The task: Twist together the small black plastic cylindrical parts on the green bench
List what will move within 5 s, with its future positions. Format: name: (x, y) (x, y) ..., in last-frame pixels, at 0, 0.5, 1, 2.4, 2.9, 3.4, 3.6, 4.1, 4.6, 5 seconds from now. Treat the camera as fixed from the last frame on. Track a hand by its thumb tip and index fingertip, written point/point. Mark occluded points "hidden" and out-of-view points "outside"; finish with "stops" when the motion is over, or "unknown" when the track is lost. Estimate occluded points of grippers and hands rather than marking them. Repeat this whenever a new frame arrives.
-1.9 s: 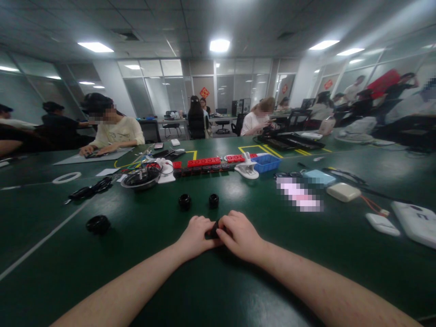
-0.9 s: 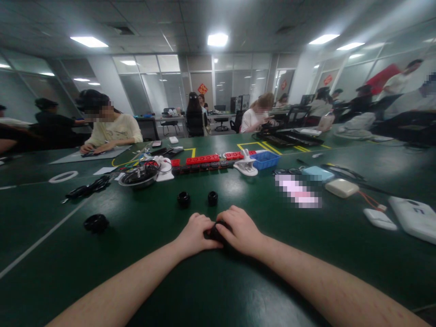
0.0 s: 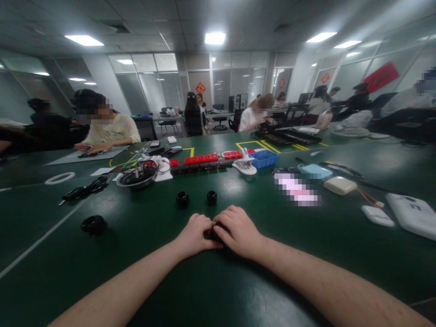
left hand: (222, 247)/(214, 236) (220, 243)/(215, 236) (220, 241)/(215, 236) (215, 238)/(211, 238) (215, 238)/(210, 237) (217, 238)/(209, 237) stops
right hand: (216, 228)/(215, 228) (213, 237)/(209, 232) (217, 233)/(208, 224) (212, 244)/(215, 246) (215, 242)/(222, 248) (218, 238)/(224, 244) (218, 236)/(224, 244) (219, 236)/(224, 244) (219, 235)/(224, 242) (220, 231)/(226, 239)

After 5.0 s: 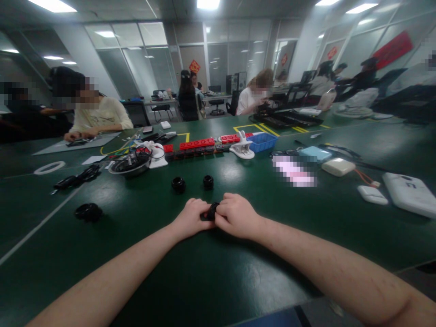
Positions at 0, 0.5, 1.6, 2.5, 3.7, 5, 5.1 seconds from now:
right hand: (216, 214)/(222, 221) (214, 204)/(223, 208) (213, 215)/(210, 210) (212, 222)/(205, 220) (215, 206)/(218, 207) (213, 220)/(205, 215) (213, 220)/(206, 215)

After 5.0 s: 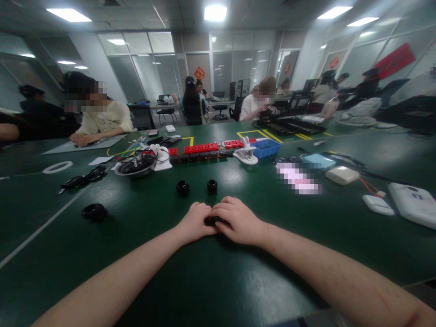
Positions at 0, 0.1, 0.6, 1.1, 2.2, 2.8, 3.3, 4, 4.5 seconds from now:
black plastic threaded body: (211, 222) (212, 221) (215, 220) (219, 220) (222, 219) (222, 219) (221, 220) (224, 217) (210, 209)
black plastic cap: (217, 219) (218, 219) (222, 216) (230, 196) (238, 206) (242, 205) stops
left hand: (220, 229)/(215, 222) (220, 229)/(215, 222) (222, 229)/(211, 224) (223, 231)/(219, 219) (223, 230)/(219, 198) (221, 236)/(227, 207) (225, 232)/(229, 213) (227, 227)/(228, 211) (216, 217)/(211, 203)
right hand: (218, 225)/(210, 219) (218, 225)/(211, 220) (217, 225)/(216, 212) (227, 204)/(225, 189) (240, 209)/(242, 208) (241, 211)/(242, 203) stops

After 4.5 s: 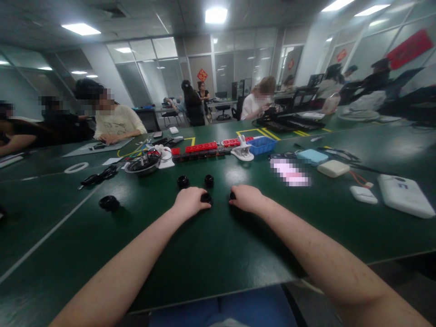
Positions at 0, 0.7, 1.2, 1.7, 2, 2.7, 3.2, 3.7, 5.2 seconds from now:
black plastic threaded body: (206, 199) (122, 226) (91, 236) (90, 233) (91, 232) (128, 198) stops
left hand: (210, 206)/(207, 195) (127, 226)/(116, 222) (102, 232)/(87, 231) (97, 231)/(83, 230) (99, 231)/(85, 230) (132, 201)/(131, 193) (138, 192)/(135, 181) (232, 213)/(230, 198) (145, 183)/(140, 175)

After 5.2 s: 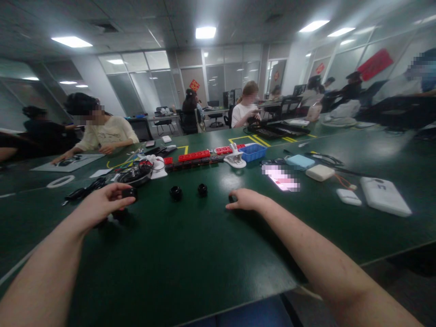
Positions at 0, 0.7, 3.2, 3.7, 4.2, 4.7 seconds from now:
black plastic ring nut: (129, 193) (108, 198) (114, 211) stops
black plastic cylindrical fitting: (176, 193) (176, 193) (176, 193) (176, 193) (176, 193) (183, 186)
left hand: (135, 197)/(129, 188) (117, 197)/(110, 191) (115, 203)/(106, 203) (130, 189)/(101, 177) (179, 170)/(164, 164) (186, 184)/(185, 183)

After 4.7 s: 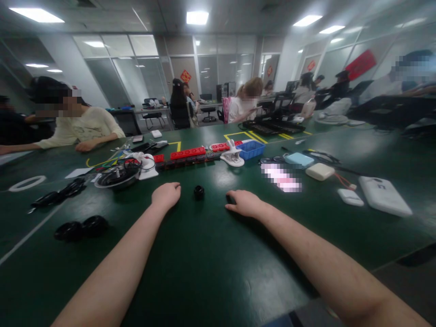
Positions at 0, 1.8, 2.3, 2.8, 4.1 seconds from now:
black plastic cap: (231, 200) hidden hidden (230, 199) (210, 233)
black plastic cylindrical fitting: (177, 188) (157, 218) (197, 264) (231, 248) (202, 238)
left hand: (181, 186)/(179, 185) (164, 219)/(166, 213) (203, 259)/(211, 250) (236, 250)/(238, 242) (209, 261)/(208, 226)

